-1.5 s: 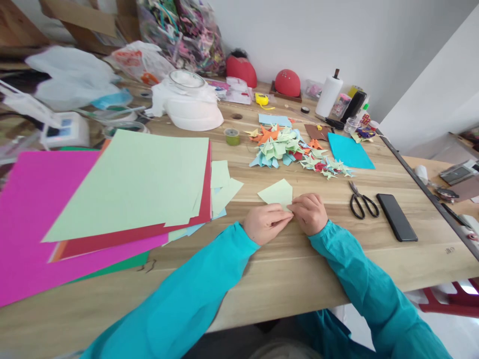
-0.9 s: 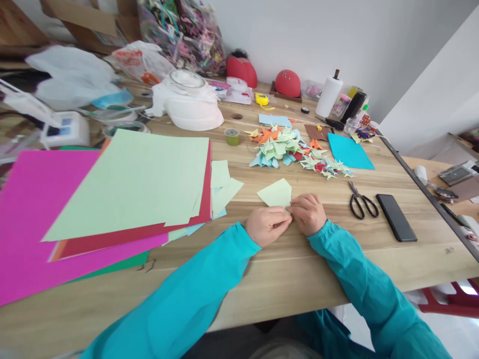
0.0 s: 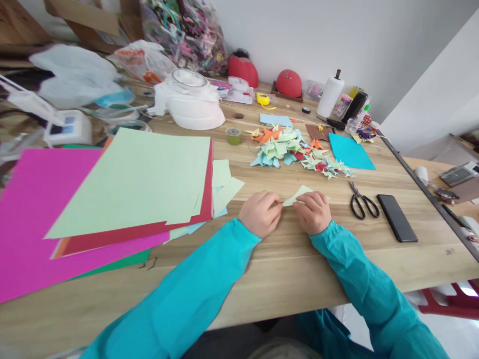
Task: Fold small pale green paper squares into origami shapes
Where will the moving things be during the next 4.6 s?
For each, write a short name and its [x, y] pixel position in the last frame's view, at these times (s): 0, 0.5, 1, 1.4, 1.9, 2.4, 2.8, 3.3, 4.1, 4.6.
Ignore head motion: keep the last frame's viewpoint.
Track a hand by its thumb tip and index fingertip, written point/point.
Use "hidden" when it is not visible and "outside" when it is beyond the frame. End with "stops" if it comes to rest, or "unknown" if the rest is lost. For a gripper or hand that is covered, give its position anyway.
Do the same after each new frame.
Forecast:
pale green folded paper: [298, 195] [299, 196] [299, 195] [294, 198] [282, 187] [288, 196] [290, 192] [292, 185] [279, 187] [287, 204]
left hand: [282, 210]/[282, 211] [285, 210]/[282, 210] [279, 206]/[282, 202] [284, 211]/[284, 211] [259, 194]/[267, 193] [274, 202]/[278, 200] [260, 190]/[268, 190] [244, 183]/[252, 180] [280, 205]/[287, 201] [276, 206]/[284, 206]
right hand: [297, 206]/[292, 207] [297, 207]/[291, 208] [300, 205]/[294, 207] [293, 212]/[290, 214] [312, 196]/[309, 199] [299, 204]/[295, 204] [304, 200]/[299, 200] [309, 196]/[307, 197] [292, 214]/[289, 215] [306, 194]/[305, 183]

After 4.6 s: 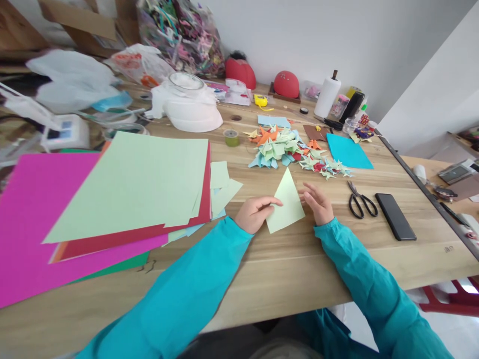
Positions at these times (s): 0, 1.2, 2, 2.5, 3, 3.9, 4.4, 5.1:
pale green folded paper: [285, 204] [292, 197] [294, 195] [296, 201] [299, 203] [302, 201] [303, 201] [299, 207]
left hand: [274, 207]/[282, 206] [280, 209]/[283, 203] [286, 205]/[274, 198] [287, 207]/[283, 211] [288, 213]/[286, 211] [286, 211]/[286, 215] [284, 208]/[285, 219] [290, 212]/[287, 224]
right hand: [304, 195]/[303, 183] [293, 215]/[293, 198] [294, 206]/[300, 189] [294, 207]/[295, 202] [298, 202]/[300, 200] [300, 204]/[303, 199] [298, 205]/[301, 199] [291, 214]/[292, 210]

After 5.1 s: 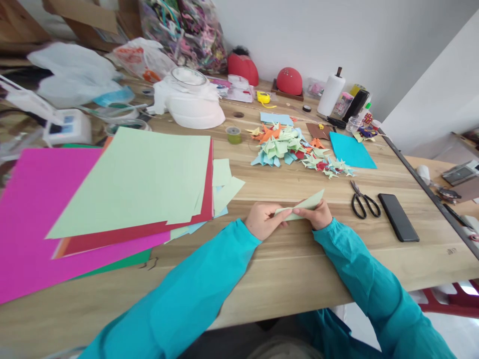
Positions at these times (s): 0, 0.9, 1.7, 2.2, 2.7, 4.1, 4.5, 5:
pale green folded paper: [302, 206] [301, 210] [296, 206] [296, 202] [295, 203] [296, 207] [296, 212] [293, 215]
left hand: [292, 212]/[290, 223] [293, 214]/[293, 220] [289, 208]/[287, 215] [285, 202]/[286, 208] [295, 219]/[289, 206] [292, 220]/[291, 210] [290, 223]/[291, 216] [291, 218]/[290, 218]
right hand: [294, 213]/[295, 209] [295, 210]/[296, 211] [311, 194]/[303, 191] [293, 209]/[294, 210] [292, 208]/[294, 213] [297, 202]/[294, 204] [294, 207]/[294, 201] [293, 209]/[292, 205]

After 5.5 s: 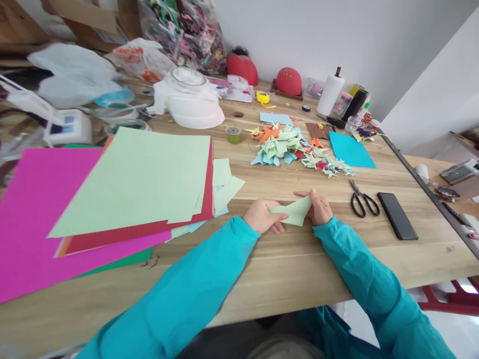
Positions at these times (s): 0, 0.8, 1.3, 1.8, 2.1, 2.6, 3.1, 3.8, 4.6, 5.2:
pale green folded paper: [294, 211] [292, 202] [291, 200] [291, 199] [286, 195] [290, 197] [293, 197] [296, 193] [297, 192] [284, 203]
left hand: [292, 216]/[287, 215] [292, 207]/[287, 205] [291, 214]/[287, 206] [290, 212]/[286, 206] [286, 208]/[281, 201] [292, 212]/[287, 205] [290, 212]/[286, 200] [283, 205]/[276, 189] [275, 200]/[283, 192] [286, 201]/[282, 206]
right hand: [311, 189]/[294, 193] [294, 207]/[289, 207] [291, 213]/[289, 208] [289, 217]/[290, 205] [299, 208]/[300, 198] [288, 213]/[288, 214] [293, 210]/[295, 212] [298, 205]/[302, 208] [302, 202]/[305, 207] [296, 205]/[293, 206]

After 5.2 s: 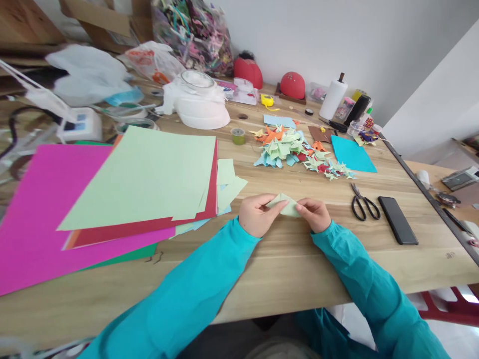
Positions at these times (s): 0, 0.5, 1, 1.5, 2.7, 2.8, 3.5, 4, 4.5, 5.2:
pale green folded paper: [286, 204] [292, 225] [299, 233] [300, 235] [304, 240] [306, 237] [302, 233] [289, 229] [280, 216] [289, 216]
left hand: [288, 202]/[284, 207] [288, 202]/[286, 207] [288, 209]/[286, 224] [290, 210]/[284, 218] [287, 229]/[283, 238] [284, 226]/[279, 234] [295, 216]/[292, 220] [288, 207]/[283, 210] [277, 194]/[269, 196] [276, 191]/[274, 205]
right hand: [298, 207]/[295, 207] [294, 208]/[292, 209] [294, 215]/[295, 218] [292, 217]/[293, 220] [297, 226]/[299, 229] [300, 222]/[302, 224] [296, 217]/[297, 219] [297, 217]/[298, 223] [310, 204]/[310, 212] [298, 205]/[301, 215]

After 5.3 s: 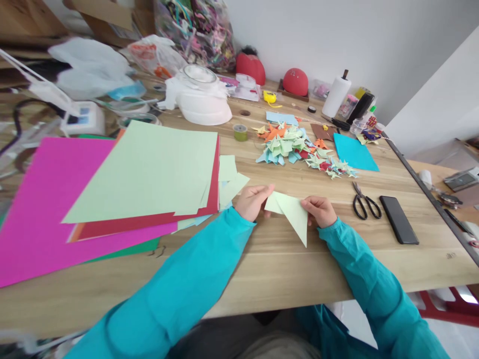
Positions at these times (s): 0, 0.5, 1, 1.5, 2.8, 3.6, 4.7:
pale green folded paper: [292, 212] [300, 196] [305, 206] [304, 216] [301, 214] [304, 209] [297, 194]
left hand: [275, 186]/[274, 200] [287, 205]/[288, 210] [299, 216]/[294, 225] [298, 218]/[290, 235] [298, 214]/[295, 220] [293, 213]/[297, 220] [288, 195]/[286, 200]
right hand: [302, 201]/[302, 210] [313, 192]/[302, 198] [296, 213]/[297, 209] [304, 200]/[305, 201] [314, 191]/[308, 193] [307, 197]/[307, 199] [302, 202]/[301, 204]

